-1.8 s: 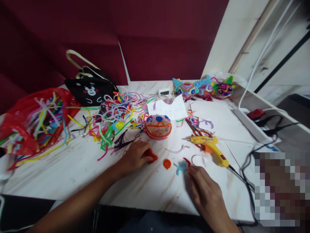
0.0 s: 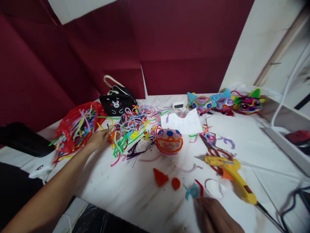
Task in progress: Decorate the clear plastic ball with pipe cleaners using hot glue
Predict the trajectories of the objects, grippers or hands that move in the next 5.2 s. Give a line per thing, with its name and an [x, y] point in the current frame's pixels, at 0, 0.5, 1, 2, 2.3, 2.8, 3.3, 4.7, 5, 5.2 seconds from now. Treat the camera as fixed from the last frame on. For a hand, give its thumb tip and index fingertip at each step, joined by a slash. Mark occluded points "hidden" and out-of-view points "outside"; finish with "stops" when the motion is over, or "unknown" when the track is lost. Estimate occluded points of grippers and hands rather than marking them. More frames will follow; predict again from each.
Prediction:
small orange pipe cleaner triangle: [160, 177] [160, 177] [160, 177] [164, 173] [168, 168] [170, 162] [167, 163] [164, 167] stops
large orange pipe cleaner triangle: [112, 136] [120, 134] [183, 204] [193, 214] [194, 220] [189, 176] [181, 166] [179, 172] [180, 171] [182, 172]
left hand: [114, 133]/[111, 136] [115, 131]/[118, 132] [174, 185]/[177, 186] [164, 173]/[164, 176] [169, 171]/[170, 167] [172, 167]/[175, 158] [170, 174]/[170, 160] [169, 178]/[169, 176] [168, 176]/[167, 173] [168, 174]/[166, 173]

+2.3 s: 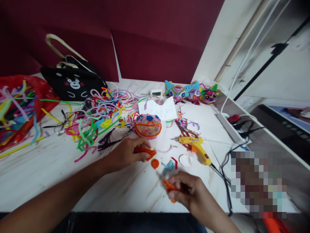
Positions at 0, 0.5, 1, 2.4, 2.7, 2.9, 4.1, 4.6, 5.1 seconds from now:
small orange pipe cleaner triangle: [147, 153] [149, 147] [146, 148] [142, 153] [141, 152] [141, 152] [140, 168] [134, 165] [134, 165]
large orange pipe cleaner triangle: [170, 190] [170, 153] [162, 148] [159, 154] [159, 154] [161, 155] [161, 164] [150, 189] [150, 188]
left hand: [148, 155]/[149, 152] [153, 150]/[155, 142] [150, 157]/[149, 145] [149, 162]/[148, 160] [147, 160]/[146, 158] [147, 158]/[145, 158] [147, 159]/[146, 158] [142, 146]/[139, 150] [134, 128]/[131, 121]
right hand: [168, 192]/[170, 190] [169, 152]/[171, 150] [161, 147]/[164, 140] [159, 156]/[161, 148] [158, 157]/[159, 152] [160, 156]/[160, 151] [164, 162]/[160, 150] [151, 182]/[147, 177] [160, 153]/[160, 140]

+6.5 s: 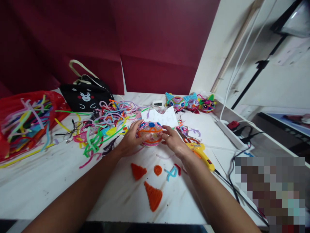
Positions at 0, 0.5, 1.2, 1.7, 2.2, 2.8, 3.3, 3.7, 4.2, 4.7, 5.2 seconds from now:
left hand: [149, 134]/[144, 120] [154, 147]/[143, 120] [153, 145]/[143, 120] [154, 148]/[145, 119] [151, 146]/[147, 123] [149, 147]/[147, 124] [149, 148]/[150, 127] [149, 149]/[152, 128] [149, 146]/[148, 123] [151, 143]/[139, 116] [143, 135]/[146, 120]
right hand: [160, 134]/[160, 126] [153, 147]/[157, 129] [152, 147]/[158, 130] [153, 147]/[158, 132] [153, 147]/[157, 133] [154, 132]/[156, 132] [155, 130]/[154, 133] [154, 132]/[154, 134] [154, 132]/[155, 130] [157, 129]/[160, 123] [154, 134]/[163, 121]

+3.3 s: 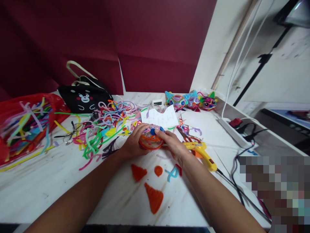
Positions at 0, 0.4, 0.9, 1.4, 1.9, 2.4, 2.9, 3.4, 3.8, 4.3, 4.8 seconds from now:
decorated clear plastic ball: [151, 137] [152, 139] [152, 136] [152, 128] [152, 128] [149, 129] [148, 131] [147, 131] [146, 130] [148, 133] [148, 133]
left hand: [149, 148]/[150, 127] [149, 149]/[151, 128] [149, 146]/[147, 122] [151, 144]/[137, 116] [142, 136]/[145, 119] [145, 136]/[141, 117] [144, 138]/[142, 118] [143, 131]/[148, 123] [144, 134]/[145, 121] [149, 142]/[142, 121] [149, 142]/[143, 123]
right hand: [155, 129]/[154, 133] [153, 132]/[154, 134] [153, 132]/[155, 130] [156, 129]/[159, 122] [153, 134]/[163, 120] [148, 139]/[162, 119] [147, 139]/[160, 120] [153, 132]/[158, 123] [155, 130]/[156, 122] [154, 132]/[157, 122] [154, 132]/[156, 124]

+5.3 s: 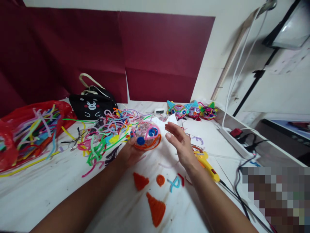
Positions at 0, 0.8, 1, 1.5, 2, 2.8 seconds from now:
decorated clear plastic ball: [146, 136] [147, 136] [139, 130] [110, 118] [143, 137] [148, 141]
light purple pipe cleaner: hidden hidden hidden hidden [140, 115] [136, 95]
left hand: [138, 136]/[149, 133] [141, 136]/[145, 128] [133, 130]/[138, 126] [102, 119]/[108, 111] [138, 137]/[140, 126] [142, 143]/[146, 130]
right hand: [166, 134]/[167, 124] [192, 129]/[192, 129] [184, 143]/[180, 142] [144, 139]/[144, 136] [142, 115]/[143, 113] [138, 94]/[138, 94]

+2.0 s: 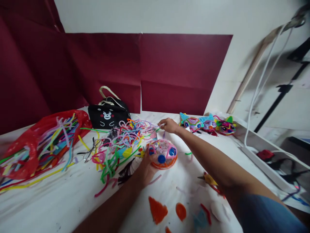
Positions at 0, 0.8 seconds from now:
decorated clear plastic ball: [162, 154] [167, 160]
light purple pipe cleaner: [155, 127] [153, 107]
left hand: [157, 154]/[158, 141] [161, 162]/[164, 146]
right hand: [157, 127]/[157, 125] [155, 106]/[154, 106]

